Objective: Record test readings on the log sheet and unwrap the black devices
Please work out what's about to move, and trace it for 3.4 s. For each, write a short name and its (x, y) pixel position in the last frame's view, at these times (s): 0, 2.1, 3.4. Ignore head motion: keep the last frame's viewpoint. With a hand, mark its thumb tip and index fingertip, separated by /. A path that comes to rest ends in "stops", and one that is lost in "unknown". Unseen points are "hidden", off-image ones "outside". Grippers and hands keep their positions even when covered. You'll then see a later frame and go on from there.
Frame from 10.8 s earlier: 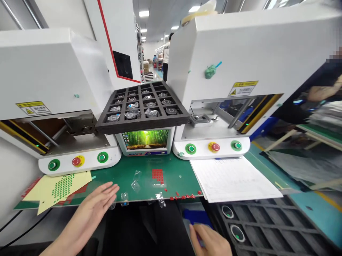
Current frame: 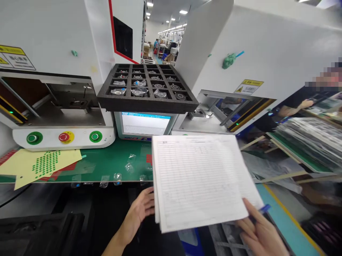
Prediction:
stack of white log sheets: (199, 181) (156, 178) (155, 176)
blue pen: (262, 211) (201, 200) (203, 188)
left hand: (139, 203)/(154, 193) (126, 208)/(132, 201) (144, 195)/(142, 188)
right hand: (238, 201)/(241, 206) (190, 196)/(190, 193) (191, 181)/(192, 190)

